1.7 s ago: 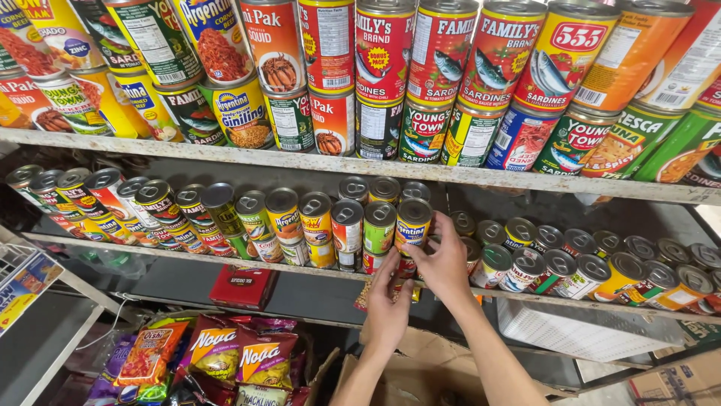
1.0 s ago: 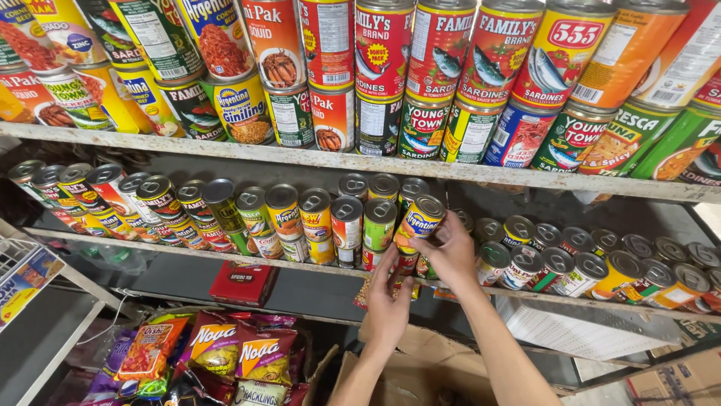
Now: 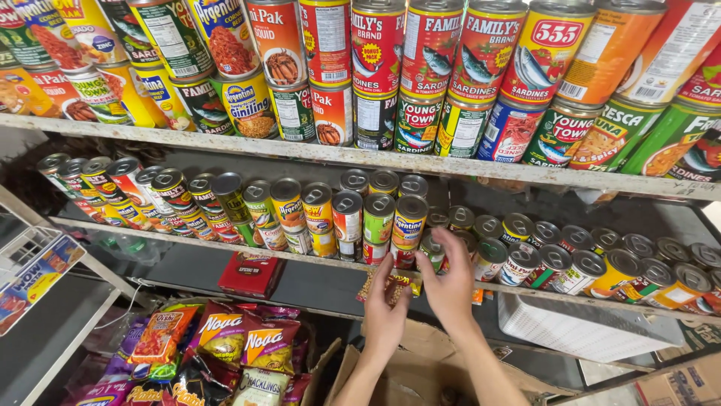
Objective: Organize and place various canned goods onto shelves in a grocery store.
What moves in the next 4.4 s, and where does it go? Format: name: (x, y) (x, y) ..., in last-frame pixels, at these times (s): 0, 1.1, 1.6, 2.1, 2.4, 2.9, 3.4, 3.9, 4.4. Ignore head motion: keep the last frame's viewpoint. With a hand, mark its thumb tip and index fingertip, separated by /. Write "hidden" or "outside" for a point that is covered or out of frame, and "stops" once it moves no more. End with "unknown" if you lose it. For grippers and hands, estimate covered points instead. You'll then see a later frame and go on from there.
left hand: (409, 289)/(389, 255) outside outside outside outside outside outside outside outside
right hand: (416, 257)/(437, 230) outside outside outside outside outside outside outside outside

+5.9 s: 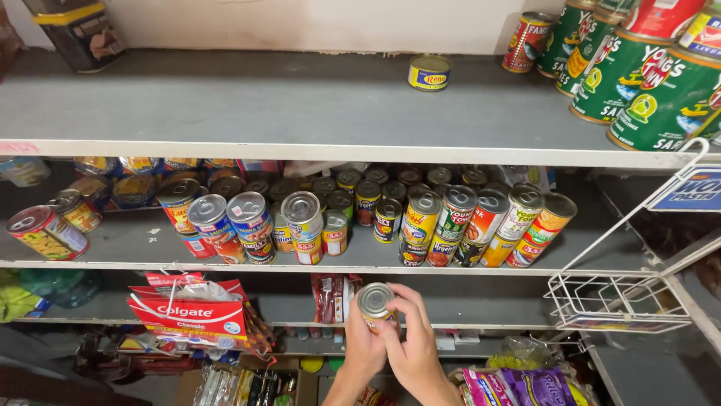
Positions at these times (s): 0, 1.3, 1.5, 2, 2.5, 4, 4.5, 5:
yellow Argentina can: (376, 307) outside outside outside hidden hidden hidden hidden
left hand: (392, 317)/(377, 291) outside outside outside unknown
right hand: (382, 321)/(390, 303) outside outside unknown

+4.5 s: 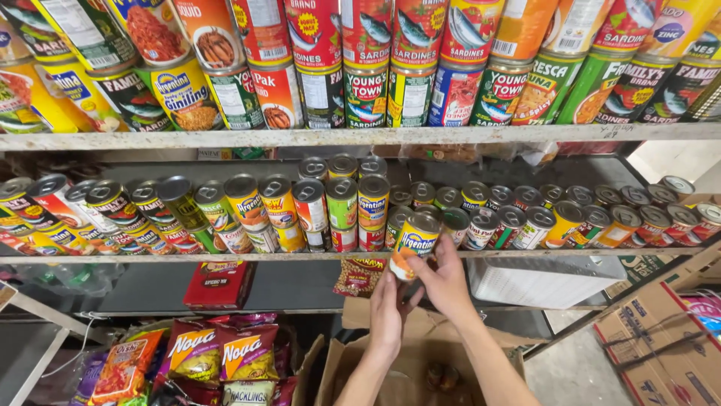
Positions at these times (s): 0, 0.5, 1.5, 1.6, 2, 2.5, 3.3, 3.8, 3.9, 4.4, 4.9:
yellow Argentina can: (413, 246) (412, 190) (404, 176) (404, 174) (404, 176) (404, 176) hidden hidden hidden hidden hidden
left hand: (387, 275)/(400, 259) (390, 255)/(397, 240) (384, 259)/(387, 242) (384, 262)/(387, 246) (386, 276)/(387, 256) (338, 332)/(333, 307) outside outside outside outside outside
right hand: (412, 256)/(425, 227) (403, 205)/(420, 176) (400, 188)/(414, 160) (400, 187)/(415, 158) (418, 225)/(437, 203) (380, 333)/(382, 315) outside outside outside outside outside

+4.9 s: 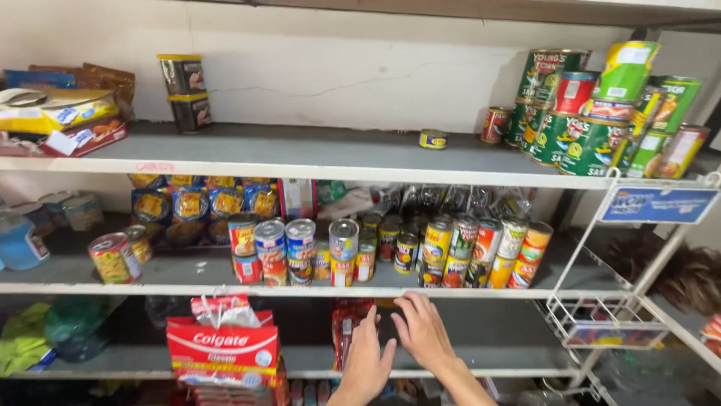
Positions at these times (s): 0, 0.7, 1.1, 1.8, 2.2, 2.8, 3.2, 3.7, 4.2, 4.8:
black Family's sardines can: (406, 251) (406, 251) hidden hidden hidden hidden hidden hidden (392, 265) (393, 288)
left hand: (394, 343)/(372, 307) (386, 285)/(380, 257) (392, 278)/(379, 250) (387, 275)/(371, 247) (389, 278)/(372, 248) (391, 282)/(374, 251) (388, 284)/(376, 254) (389, 287)/(376, 258) (393, 294)/(376, 261) (408, 305)/(382, 277)
right hand: (395, 319)/(398, 302) (392, 262)/(389, 248) (386, 249)/(388, 231) (375, 243)/(386, 212) (380, 241)/(385, 215) (382, 245)/(379, 217) (386, 248)/(376, 228) (387, 257)/(377, 238) (385, 254)/(384, 225) (391, 259)/(394, 257)

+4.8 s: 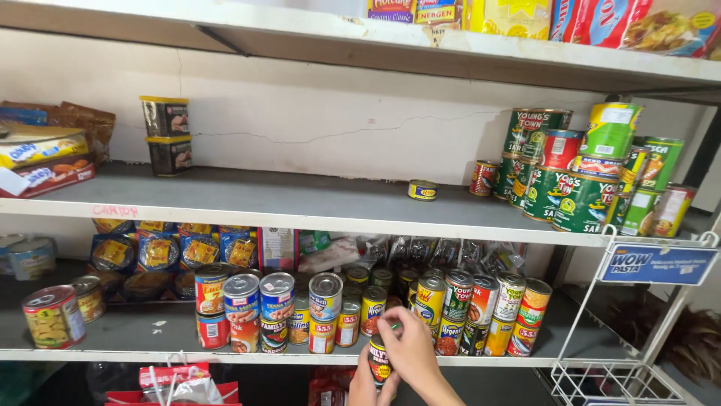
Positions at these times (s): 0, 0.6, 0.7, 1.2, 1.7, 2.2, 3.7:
black Family's sardines can: (382, 356) outside outside outside outside hidden hidden
left hand: (398, 378)/(369, 341) outside/(362, 391) outside/(368, 405) outside outside unknown
right hand: (380, 322)/(384, 319) (400, 398)/(395, 378) outside/(403, 390) outside outside unknown

